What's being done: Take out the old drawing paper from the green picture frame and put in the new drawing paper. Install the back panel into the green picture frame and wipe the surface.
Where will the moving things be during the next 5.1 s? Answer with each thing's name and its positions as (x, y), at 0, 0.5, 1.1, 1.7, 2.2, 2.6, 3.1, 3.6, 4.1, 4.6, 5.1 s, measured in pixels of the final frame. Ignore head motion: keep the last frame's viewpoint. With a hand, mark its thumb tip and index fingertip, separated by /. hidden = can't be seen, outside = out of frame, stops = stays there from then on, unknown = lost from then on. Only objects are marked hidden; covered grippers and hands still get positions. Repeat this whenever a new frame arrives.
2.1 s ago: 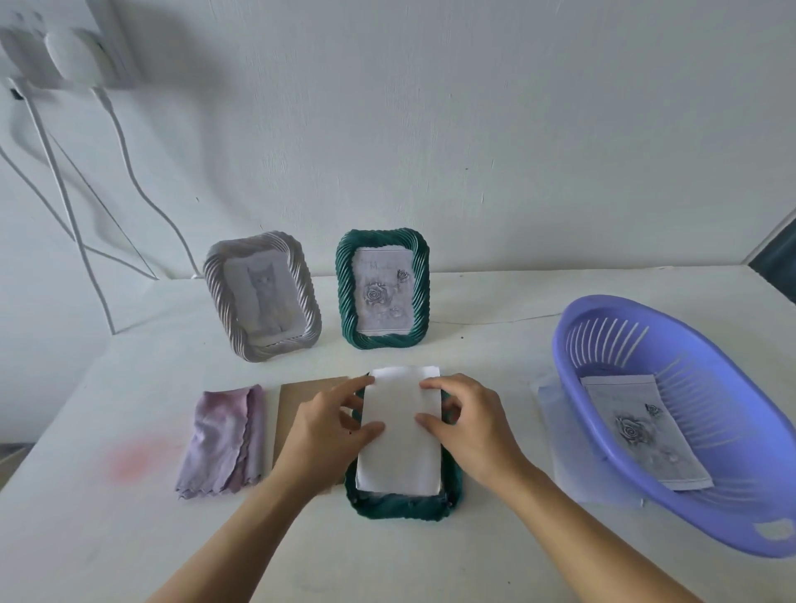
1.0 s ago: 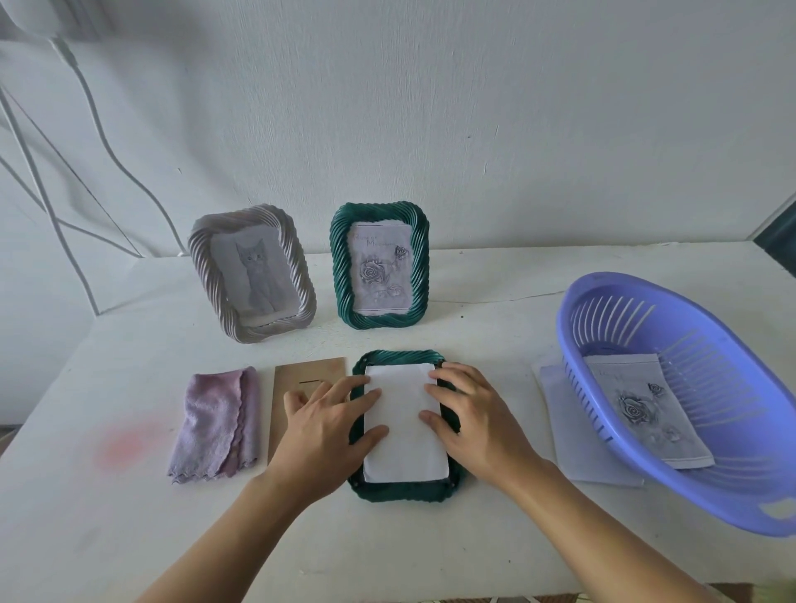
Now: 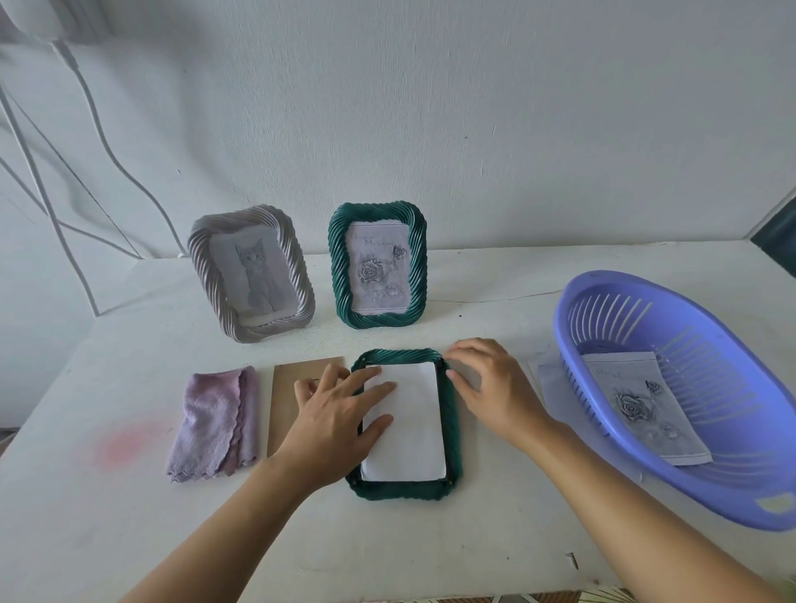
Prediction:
brown cardboard back panel: (296, 398) (296, 398) (268, 419) (247, 418) (247, 420) (239, 417) (236, 396) (344, 383) (401, 415) (403, 420) (399, 422)
left hand: (389, 412)/(394, 385) (333, 391)/(338, 372) (269, 407)/(274, 388) (268, 401)/(275, 371) (236, 414)/(261, 389) (255, 402)/(267, 397) (236, 389)/(234, 343) (336, 379)/(337, 330) (378, 410)/(380, 368) (383, 413)/(378, 378) (378, 416)/(374, 389)
right hand: (452, 370)/(445, 357) (444, 365)/(441, 357) (306, 399)/(317, 387) (291, 403)/(313, 389) (269, 419)/(307, 400) (269, 413)/(299, 389) (258, 402)/(287, 356) (378, 367)/(386, 331) (418, 399)/(424, 365) (417, 402)/(423, 371) (431, 416)/(422, 381)

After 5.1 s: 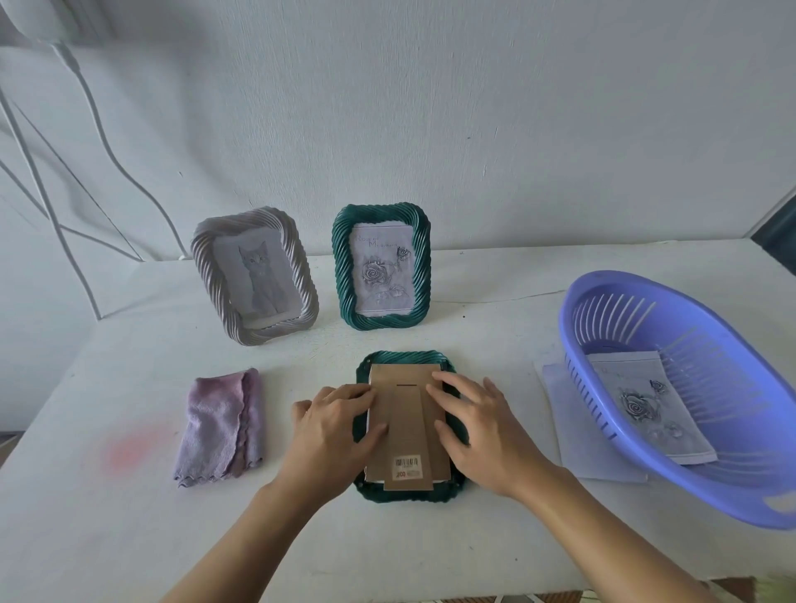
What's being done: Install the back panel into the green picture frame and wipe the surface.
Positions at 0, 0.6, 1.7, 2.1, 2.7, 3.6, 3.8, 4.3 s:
left hand: (384, 418)/(379, 391) (385, 420)/(385, 393) (418, 417)/(411, 393) (417, 418)/(408, 396) (380, 393)/(390, 387) (365, 361)/(372, 359) (365, 361)/(371, 359) (371, 359)/(371, 359)
right hand: (437, 418)/(427, 383) (428, 441)/(426, 390) (435, 364)/(443, 365) (436, 365)/(434, 363) (406, 398)/(415, 377) (445, 375)/(437, 362) (444, 369)/(435, 367) (445, 366)/(437, 370)

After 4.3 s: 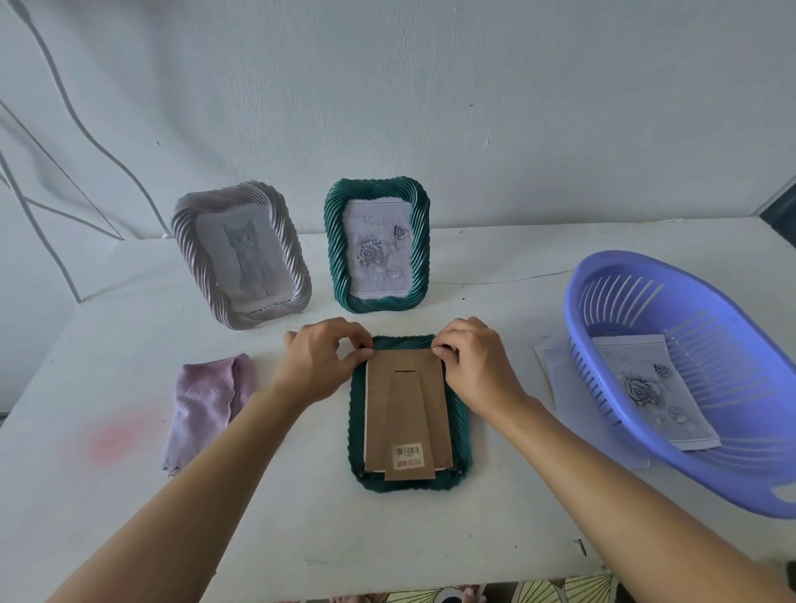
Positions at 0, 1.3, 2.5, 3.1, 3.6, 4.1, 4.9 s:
left hand: (368, 343)/(368, 343) (374, 476)/(362, 463) (374, 474)/(375, 474) (391, 469)/(390, 452) (391, 467)/(388, 455) (371, 431)/(369, 416) (386, 419)/(368, 393)
right hand: (445, 350)/(436, 355) (450, 464)/(461, 462) (446, 457)/(440, 443) (456, 463)/(469, 453) (456, 460)/(461, 466) (450, 427)/(453, 402) (442, 419)/(446, 405)

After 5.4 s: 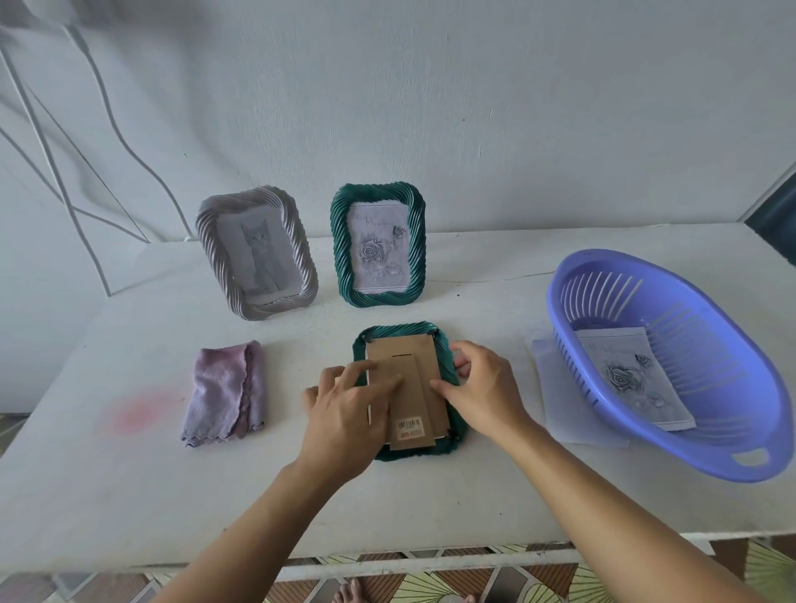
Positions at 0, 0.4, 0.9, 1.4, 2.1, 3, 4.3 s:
green twisted-rim picture frame: (408, 390) (402, 385) (402, 363) (400, 399) stops
cat drawing paper: hidden hidden hidden (394, 385) (380, 383) (376, 395) (376, 395)
lilac cleaning cloth: (225, 393) (225, 393) (225, 393) (225, 393) (225, 393) (231, 390) (417, 366)
left hand: (387, 392)/(400, 373) (426, 396)/(420, 364) (405, 364)/(410, 319) (356, 400)/(359, 377) (354, 411)/(355, 390) (236, 389)/(237, 374) (366, 371)/(384, 339)
right hand: (430, 380)/(447, 350) (434, 360)/(440, 342) (423, 315)/(420, 290) (432, 354)/(420, 338) (415, 368)/(413, 343) (416, 364)/(416, 338) (431, 332)/(431, 325)

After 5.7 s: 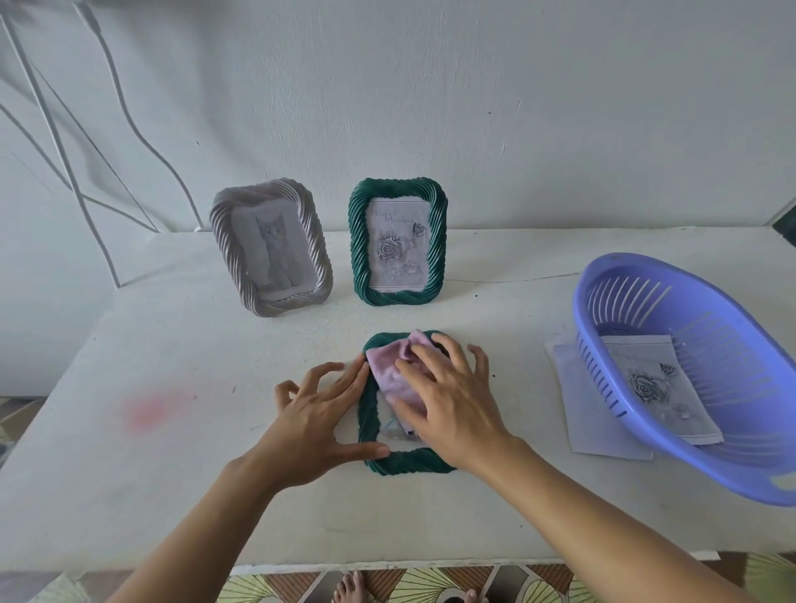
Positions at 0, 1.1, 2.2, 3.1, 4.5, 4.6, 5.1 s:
lilac cleaning cloth: (400, 370) (413, 357) (436, 370) (430, 423) (441, 364) (439, 362) (427, 422)
right hand: (398, 389)/(403, 369) (433, 385)/(413, 358) (471, 382)/(435, 383) (460, 424)/(430, 436) (465, 381)/(450, 381) (461, 376)/(448, 375) (438, 418)/(423, 424)

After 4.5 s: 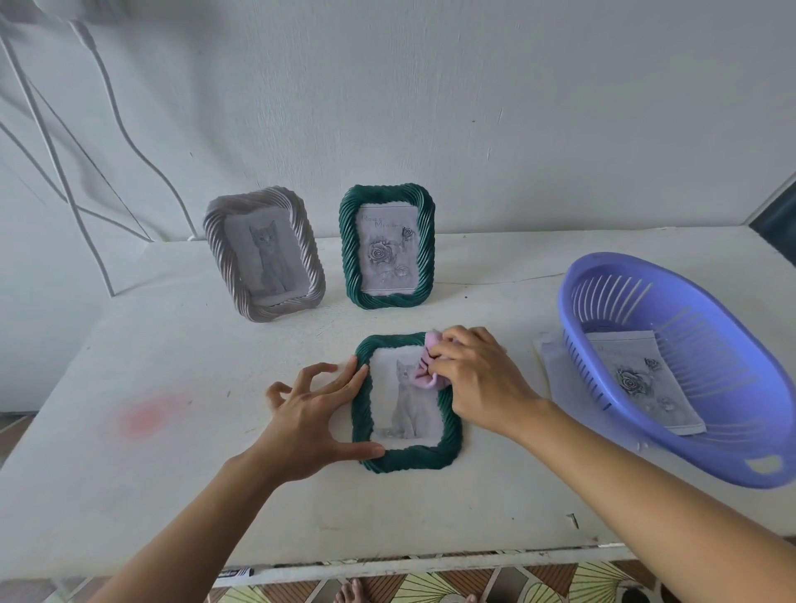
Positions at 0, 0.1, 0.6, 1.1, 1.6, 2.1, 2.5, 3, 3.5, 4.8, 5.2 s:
green twisted-rim picture frame: (407, 402) (406, 402) (405, 402) (407, 402) (407, 402) (407, 402) (407, 402) (407, 402) (407, 402) (440, 365) (498, 275)
cat drawing paper: (405, 398) (405, 398) (405, 398) (405, 398) (405, 398) (405, 398) (405, 398) (405, 398) (405, 398) (445, 361) (505, 271)
lilac cleaning cloth: (432, 362) (429, 360) (418, 417) (363, 356) (274, 368) (247, 380) (253, 379) (233, 385) (218, 390) stops
left hand: (382, 448)/(370, 360) (382, 447)/(368, 360) (384, 447)/(367, 362) (350, 351)/(367, 352) (253, 358)/(239, 334) (227, 397)/(245, 359) (238, 376)/(262, 344) (227, 390)/(242, 353) (346, 381)/(348, 351) (396, 338)/(420, 340) (456, 250)/(467, 261)
right hand: (455, 379)/(441, 379) (452, 375)/(439, 374) (430, 414)/(415, 421) (357, 356)/(360, 331) (399, 343)/(386, 332) (416, 369)/(415, 343) (423, 370)/(418, 346) (430, 369)/(421, 345) (442, 368)/(454, 353) (485, 335)/(473, 336) (558, 227)/(527, 243)

